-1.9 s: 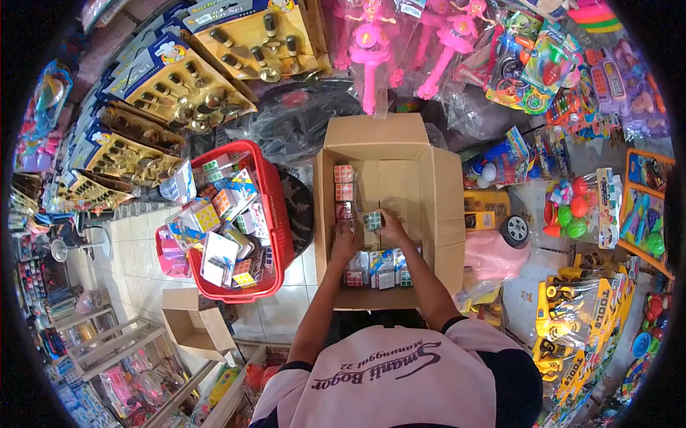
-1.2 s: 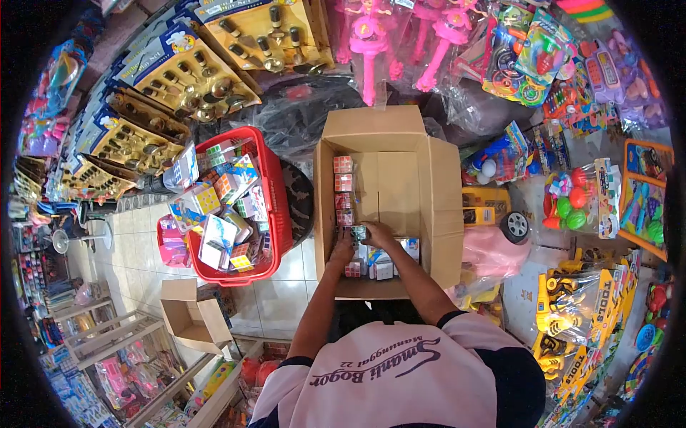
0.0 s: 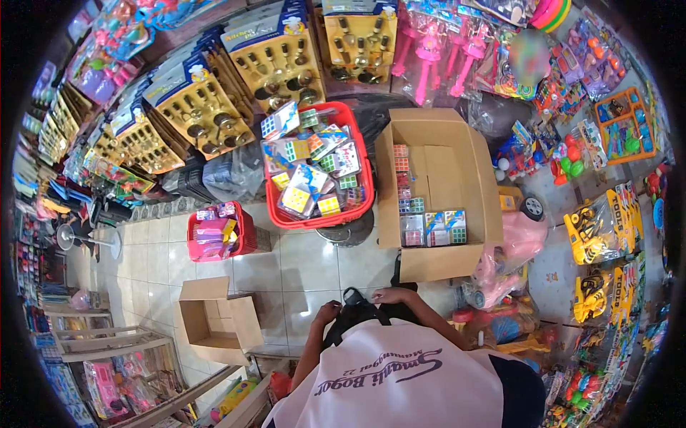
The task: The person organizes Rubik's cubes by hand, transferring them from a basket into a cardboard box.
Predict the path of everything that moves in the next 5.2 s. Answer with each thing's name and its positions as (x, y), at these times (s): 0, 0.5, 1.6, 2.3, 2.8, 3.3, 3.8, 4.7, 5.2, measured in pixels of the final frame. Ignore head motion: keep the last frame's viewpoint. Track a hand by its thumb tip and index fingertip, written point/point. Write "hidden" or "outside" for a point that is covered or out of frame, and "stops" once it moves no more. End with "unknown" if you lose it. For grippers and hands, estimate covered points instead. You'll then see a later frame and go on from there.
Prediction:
small wrapped cube with orange and yellow faces: hidden hidden hidden (284, 177) (270, 189) (337, 219) (415, 206) (423, 181) (420, 189)
bagged cube with orange and yellow faces: (329, 204) (329, 204) (329, 204) (331, 202) (342, 183) (376, 214) (443, 207) (450, 194) (450, 192)
left hand: (343, 306)/(340, 305) (308, 235)/(311, 231) (320, 175)/(324, 162) (290, 171)/(287, 167) (274, 183)/(275, 177) (336, 202)/(352, 201) (422, 188)/(429, 190) (428, 175)/(419, 170) (424, 195)/(422, 179)
right hand: (372, 303)/(372, 299) (350, 200)/(348, 194) (340, 172)/(345, 156) (330, 203)/(333, 179) (341, 182)/(350, 162) (375, 235)/(377, 204) (444, 223)/(448, 197) (451, 206)/(453, 188) (450, 201)/(453, 185)

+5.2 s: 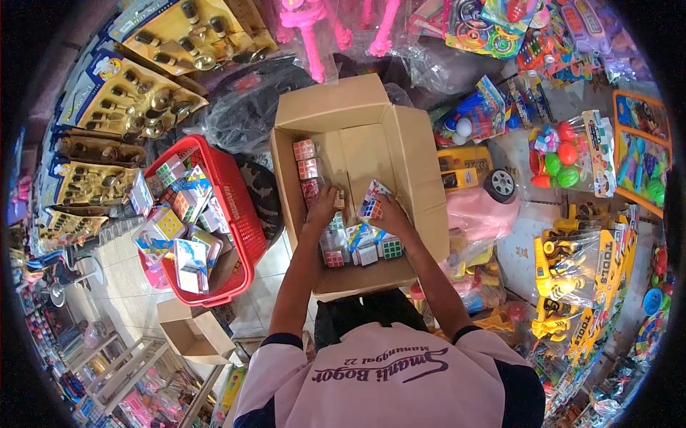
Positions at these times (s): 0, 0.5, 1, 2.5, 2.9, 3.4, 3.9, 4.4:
bagged cube with orange and yellow faces: (373, 204) (368, 193) (359, 197) (359, 216) stops
left hand: (340, 209)/(337, 187) (342, 212)/(336, 189) (339, 222)/(335, 200) (349, 234)/(336, 200) (341, 247)/(329, 229) (299, 320)/(297, 316) (256, 327)/(257, 324) (177, 321)/(174, 316)
right hand: (371, 220)/(377, 196) (369, 188)/(376, 174) (358, 185)/(367, 174) (362, 225)/(364, 201) (368, 237)/(371, 225) (353, 324)/(355, 319) (287, 323)/(289, 315) (208, 315)/(212, 311)

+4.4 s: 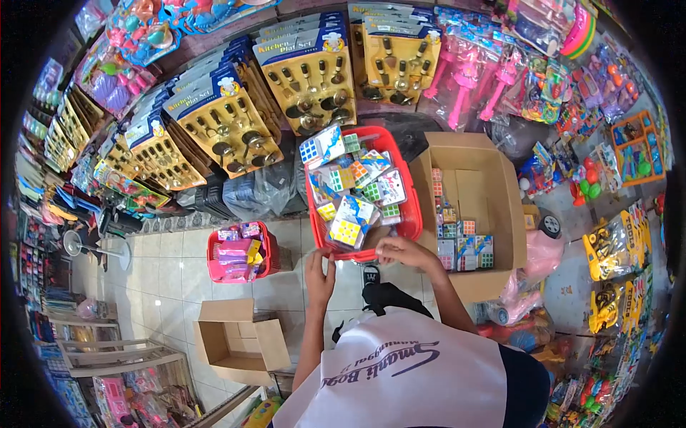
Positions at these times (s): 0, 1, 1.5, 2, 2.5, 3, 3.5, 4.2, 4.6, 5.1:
yellow-faced cube in white and blue pack: (350, 221) (345, 219) (322, 225) (337, 222) (370, 241) (432, 257) (457, 240) (462, 235) (468, 240) (467, 246)
yellow-faced cube in blue card pack: (331, 182) (331, 182) (332, 182) (355, 203) (396, 225) (484, 234) (490, 204) (483, 213) (480, 204) (475, 221)
left hand: (332, 258)/(329, 252) (334, 209)/(337, 201) (308, 214)/(314, 211) (326, 207)/(334, 206) (365, 225)/(372, 222) (433, 241)/(437, 240) (457, 227)/(458, 228) (461, 224)/(462, 227) (474, 228)/(468, 224) (471, 233)/(466, 228)
right hand: (379, 252)/(376, 255) (359, 200)/(357, 197) (347, 194)/(341, 167) (360, 220)/(359, 190) (402, 243)/(409, 230) (497, 246)/(506, 238) (498, 207)/(498, 195) (488, 203)/(483, 195) (485, 193)/(481, 187) (479, 211)/(477, 204)

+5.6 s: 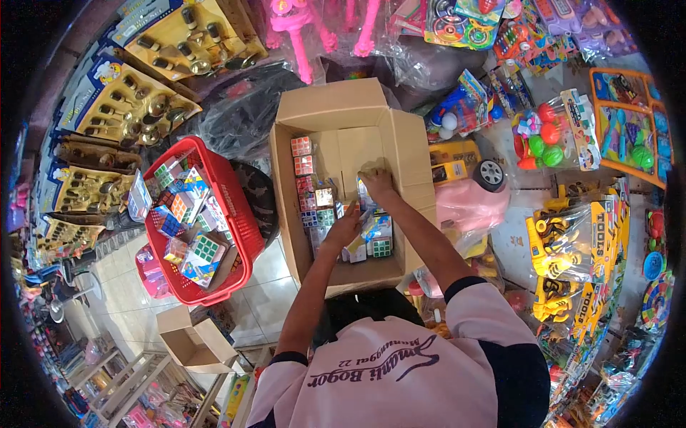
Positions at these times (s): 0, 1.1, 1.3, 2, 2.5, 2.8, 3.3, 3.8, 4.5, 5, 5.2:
yellow-faced cube in white and blue pack: (352, 227) (343, 206) (326, 178) (339, 157) (344, 171) (340, 152) (344, 175) (344, 175) (337, 169) (338, 177) (342, 181)
left hand: (359, 224)/(360, 210) (334, 198)/(335, 198) (319, 179)/(320, 173) (325, 185)/(318, 175) (335, 213)/(328, 191) (336, 205)/(325, 187) (331, 213)/(323, 191) (331, 212)/(322, 190) (334, 182)/(332, 178) (337, 201)/(332, 173) (336, 208)/(337, 180)
right hand: (368, 183)/(362, 174) (353, 187)/(354, 171) (341, 183)/(349, 165) (345, 159)/(355, 128) (345, 177)/(335, 149) (347, 155)/(349, 124) (346, 176)/(335, 149) (349, 174)/(334, 153) (339, 167)/(354, 179) (346, 194)/(349, 173) (351, 193)/(347, 178)

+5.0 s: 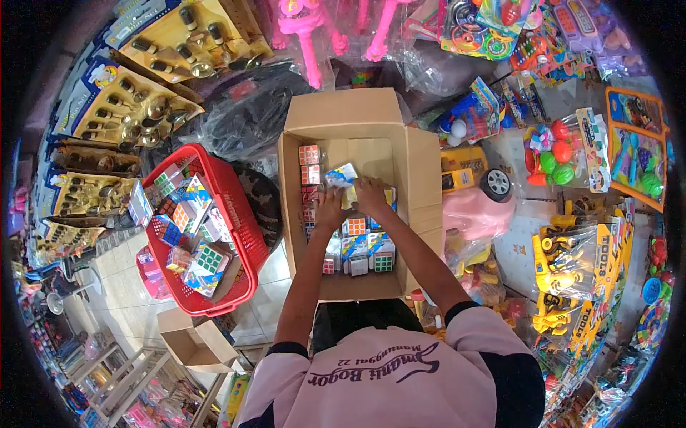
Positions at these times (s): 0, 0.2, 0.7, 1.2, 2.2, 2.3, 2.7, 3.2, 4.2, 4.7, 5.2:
small wrapped cube with yellow and blue faces: (178, 261) (178, 261) (178, 261) (178, 261) (178, 261) (178, 261) (178, 261) (177, 268) (151, 282) (198, 322) (285, 326)
green-faced cube in card pack: hidden hidden hidden (215, 230) (215, 230) (215, 230) (215, 230) (215, 230) (207, 256) (211, 272) (283, 279)
left hand: (344, 211)/(339, 183) (342, 217)/(345, 190) (337, 215)/(333, 197) (334, 309)/(338, 307) (238, 339)/(239, 333) (224, 341)/(225, 334) (173, 301)/(160, 289) (176, 283)/(160, 264) (147, 296)/(144, 275) (195, 343)/(190, 301) (291, 342)/(267, 295)
right hand: (353, 205)/(357, 182) (358, 203)/(354, 188) (364, 215)/(356, 192) (367, 280)/(367, 273) (268, 336)/(275, 331) (254, 338)/(259, 337) (186, 290)/(183, 277) (173, 281)/(165, 264) (187, 284)/(197, 272) (202, 303)/(222, 300) (297, 344)/(304, 327)

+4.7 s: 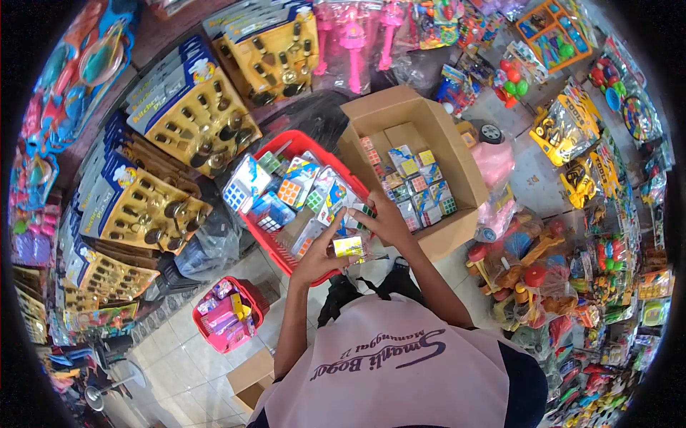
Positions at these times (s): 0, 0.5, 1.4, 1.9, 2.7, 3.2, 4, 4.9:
small wrapped cube with yellow and blue faces: (347, 246) (430, 206) (391, 153) (387, 161) (388, 159) (393, 156) stops
green-faced cube in card pack: (343, 205) (410, 177) (366, 152) (366, 146) (371, 145) (394, 175) (389, 189) (388, 198)
left hand: (354, 262)/(343, 213) (439, 216)/(412, 174) (378, 158)/(361, 147) (378, 149)/(361, 138) (382, 146)/(366, 136) (392, 157)/(390, 151) (392, 170)/(391, 162) (390, 177)/(390, 172)
right hand: (354, 215)/(371, 207) (446, 208)/(443, 196) (395, 162)/(392, 148) (395, 162)/(386, 151) (394, 166)/(391, 152) (409, 175)/(404, 156) stops

